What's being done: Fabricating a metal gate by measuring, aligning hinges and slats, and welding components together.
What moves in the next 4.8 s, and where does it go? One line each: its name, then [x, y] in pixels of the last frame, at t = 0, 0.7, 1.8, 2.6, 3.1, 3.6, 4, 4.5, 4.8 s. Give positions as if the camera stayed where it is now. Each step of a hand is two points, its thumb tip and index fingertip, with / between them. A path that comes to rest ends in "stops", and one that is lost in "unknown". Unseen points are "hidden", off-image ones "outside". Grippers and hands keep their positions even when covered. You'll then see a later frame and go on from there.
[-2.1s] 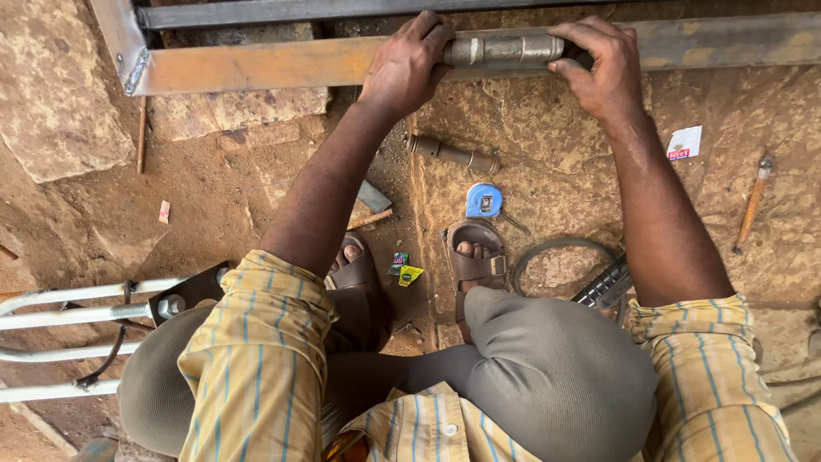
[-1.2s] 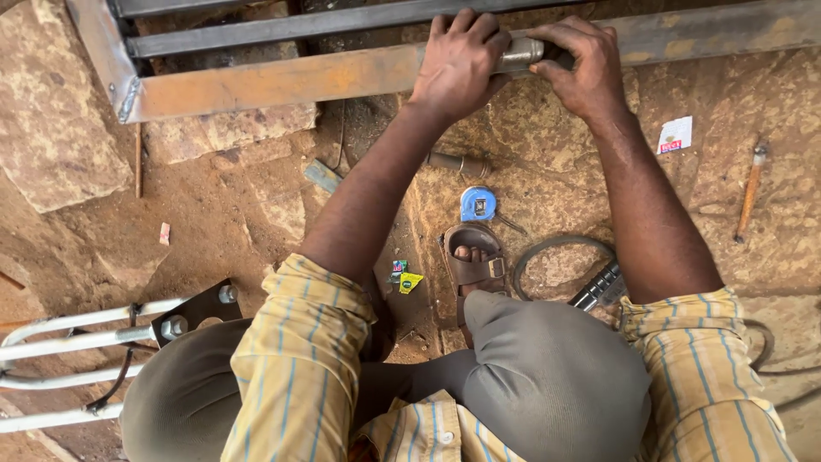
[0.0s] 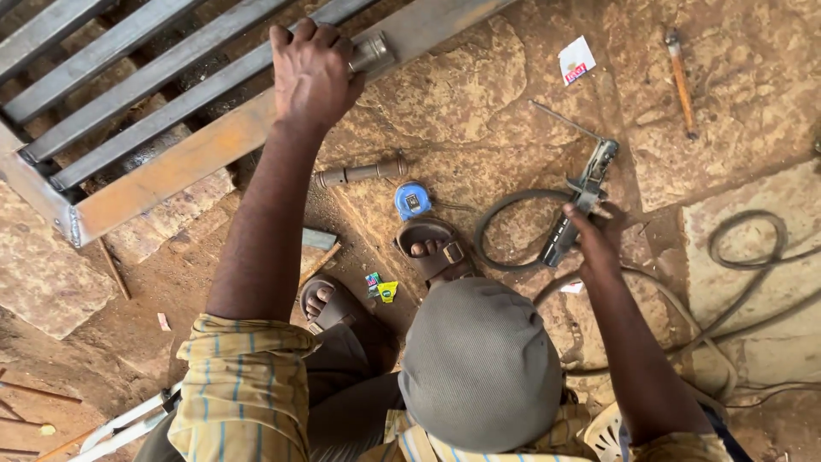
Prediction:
black and blue welding electrode holder: [580, 203] [570, 161] [504, 145] [494, 146] [491, 149] [491, 152] [487, 153] [594, 143] [608, 137]
right hand: [572, 206]/[606, 200] [538, 198]/[569, 135] [479, 179]/[498, 137] [472, 178]/[488, 135] [472, 179]/[485, 140] [473, 182]/[485, 144] [473, 183]/[483, 146] [555, 181]/[609, 137] [604, 172]/[644, 137]

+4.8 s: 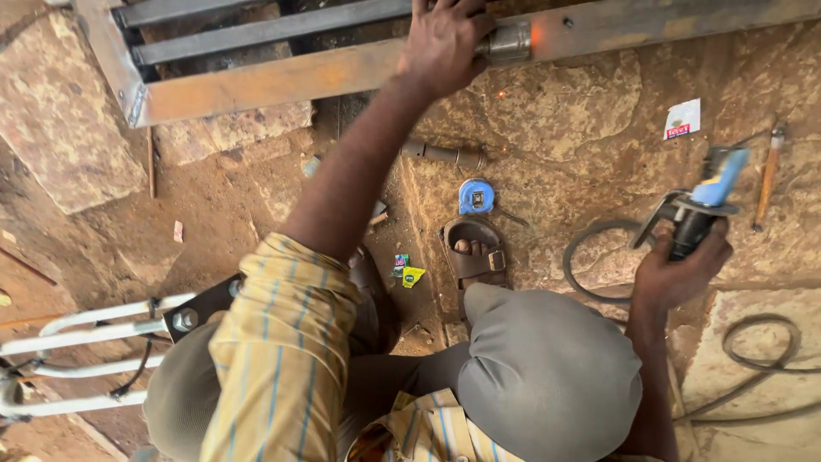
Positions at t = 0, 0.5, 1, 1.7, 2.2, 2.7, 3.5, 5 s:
steel barrel hinge with backing plate: [503, 42] [483, 59] [493, 50] [496, 75] [558, 87] [472, 53] [492, 64] [499, 39]
black and blue welding electrode holder: [699, 208] [668, 205] [680, 204] stops
left hand: [485, 61]/[490, 23] [419, 106]/[414, 37] [441, 85]/[439, 28] [459, 130]/[439, 85] [504, 170]/[503, 138] [505, 168]/[508, 148] [378, 166]/[378, 158] [468, 65]/[462, 47]
right hand: [668, 238]/[726, 220] [656, 224]/[697, 208] [502, 151]/[525, 112] [474, 109]/[479, 84] [549, 128]/[588, 89] [504, 79]/[498, 26] [537, 74]/[550, 47] [658, 174]/[723, 166]

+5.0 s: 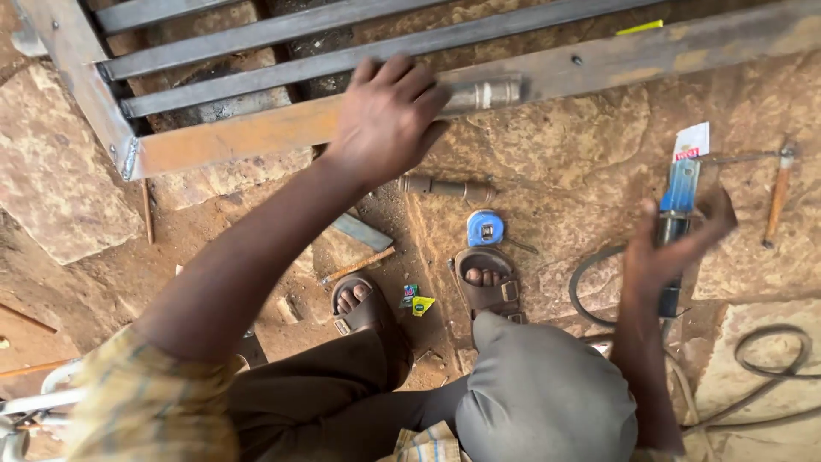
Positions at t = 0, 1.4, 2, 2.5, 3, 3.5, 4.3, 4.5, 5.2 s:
steel barrel hinge with backing plate: [475, 95] [502, 88] [495, 89] [493, 82] [492, 84] [493, 85] [513, 59] [511, 65] [503, 84]
black and blue welding electrode holder: [675, 234] [609, 238] [575, 220] [571, 220] [566, 222] [571, 224] [749, 232] [756, 262] [756, 262]
flat blue-grey metal plate: [361, 231] [361, 231] [361, 231] [361, 231] [361, 231] [361, 231] [361, 231] [361, 231] [342, 211]
left hand: [445, 121]/[437, 105] [492, 101]/[486, 72] [487, 96]/[478, 81] [484, 94]/[475, 83] [494, 95]/[477, 83] [488, 92]/[482, 80] [484, 65]/[478, 51] unknown
right hand: [648, 204]/[713, 195] [603, 228]/[582, 208] [569, 205]/[550, 200] [567, 204]/[545, 198] [565, 206]/[546, 200] [570, 209]/[550, 200] [721, 250]/[788, 227] [658, 223]/[710, 192] [394, 244]/[391, 214]

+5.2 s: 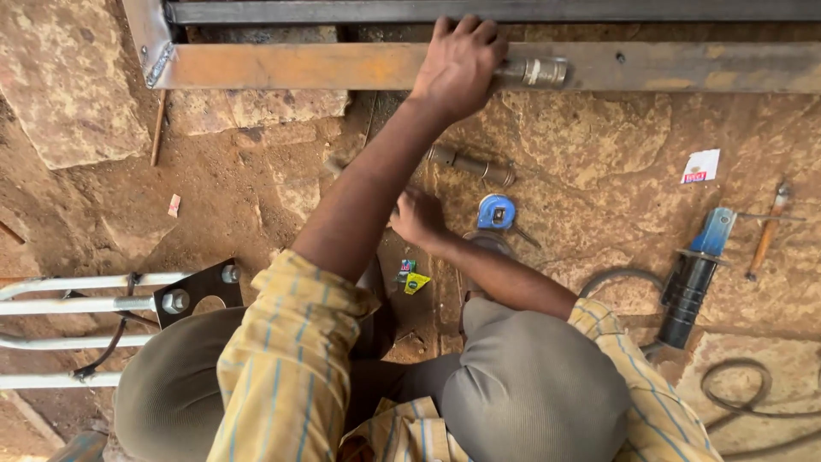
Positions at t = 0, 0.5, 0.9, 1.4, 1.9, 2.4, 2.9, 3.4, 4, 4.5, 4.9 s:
steel barrel hinge with backing plate: [526, 72] [537, 64] [537, 64] [558, 52] [566, 54] [561, 40] [566, 45] [565, 22] [533, 37] [561, 48] [574, 34]
flat blue-grey metal plate: [339, 167] [445, 234] [470, 241] [461, 221] [472, 224] [752, 80] outside [617, 118] [628, 121] [628, 118] outside
left hand: [497, 88]/[500, 60] [541, 28]/[515, 11] [539, 34]/[521, 22] [520, 60]/[538, 25] [526, 52]/[543, 28] [537, 60]/[530, 33] [543, 54]/[539, 34] [542, 63]/[535, 7] [503, 78]/[478, 96] [531, 35]/[541, 32] [540, 36]/[531, 29]
right hand: [383, 211]/[387, 180] [469, 272]/[464, 241] [480, 278]/[470, 254] [465, 252]/[462, 245] [470, 249]/[464, 234] [672, 139]/[691, 108] [711, 65]/[772, 20] [596, 154]/[595, 149] [610, 146]/[606, 137] [609, 148]/[606, 142] [701, 121]/[744, 95]

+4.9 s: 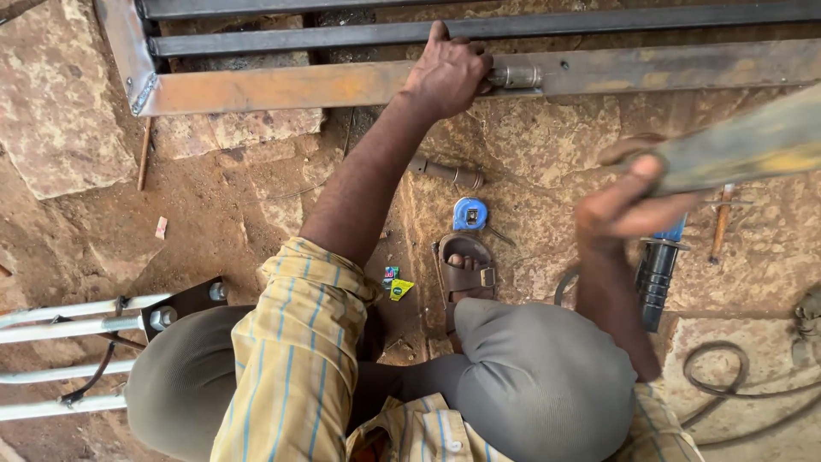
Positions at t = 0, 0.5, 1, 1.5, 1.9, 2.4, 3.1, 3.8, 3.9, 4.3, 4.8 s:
steel barrel hinge with backing plate: [511, 78] [515, 61] [519, 70] outside outside outside outside outside outside outside outside
flat blue-grey metal plate: [738, 148] [580, 128] [539, 200] stops
left hand: [482, 81]/[474, 76] [494, 74]/[486, 56] [487, 81]/[493, 63] outside outside outside outside outside outside outside outside
right hand: [616, 149]/[647, 126] [563, 163]/[560, 155] [628, 107]/[645, 94] outside outside outside outside outside outside outside outside

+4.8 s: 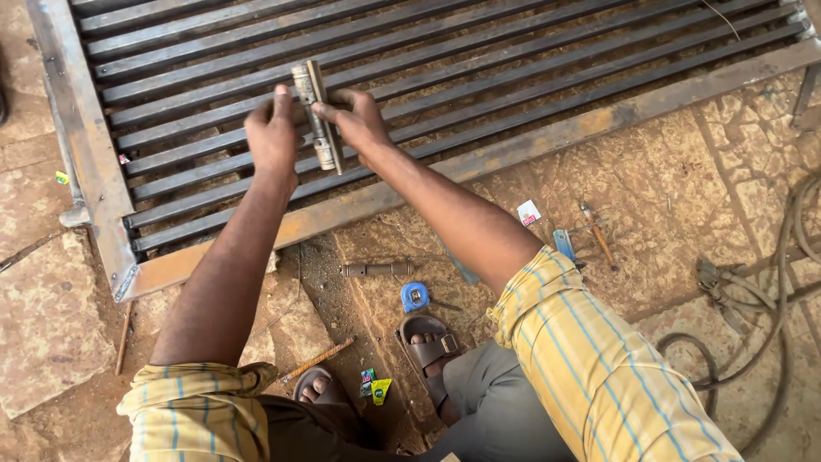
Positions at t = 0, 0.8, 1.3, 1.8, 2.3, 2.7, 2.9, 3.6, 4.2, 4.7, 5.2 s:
steel barrel hinge with backing plate: [316, 115] [315, 123] [312, 120] [327, 113] [308, 96] [301, 107] [305, 124] [321, 139] [313, 134] stops
left hand: [279, 90]/[289, 98] [304, 115]/[309, 113] [310, 122]/[312, 119] [296, 110]/[286, 107] [296, 96]/[301, 105] [297, 106]/[289, 100] [294, 131]/[293, 111] [323, 130]/[316, 127] [321, 130]/[309, 120] [318, 136]/[312, 130] [320, 135]/[315, 134]
right hand: [316, 108]/[319, 102] [313, 114]/[311, 109] [310, 110]/[313, 110] [324, 105]/[324, 90] [303, 88]/[312, 82] [293, 103]/[288, 89] [302, 117]/[299, 107] [318, 118]/[314, 113] [312, 119]/[306, 118] [316, 127]/[309, 118] [314, 127]/[313, 122]

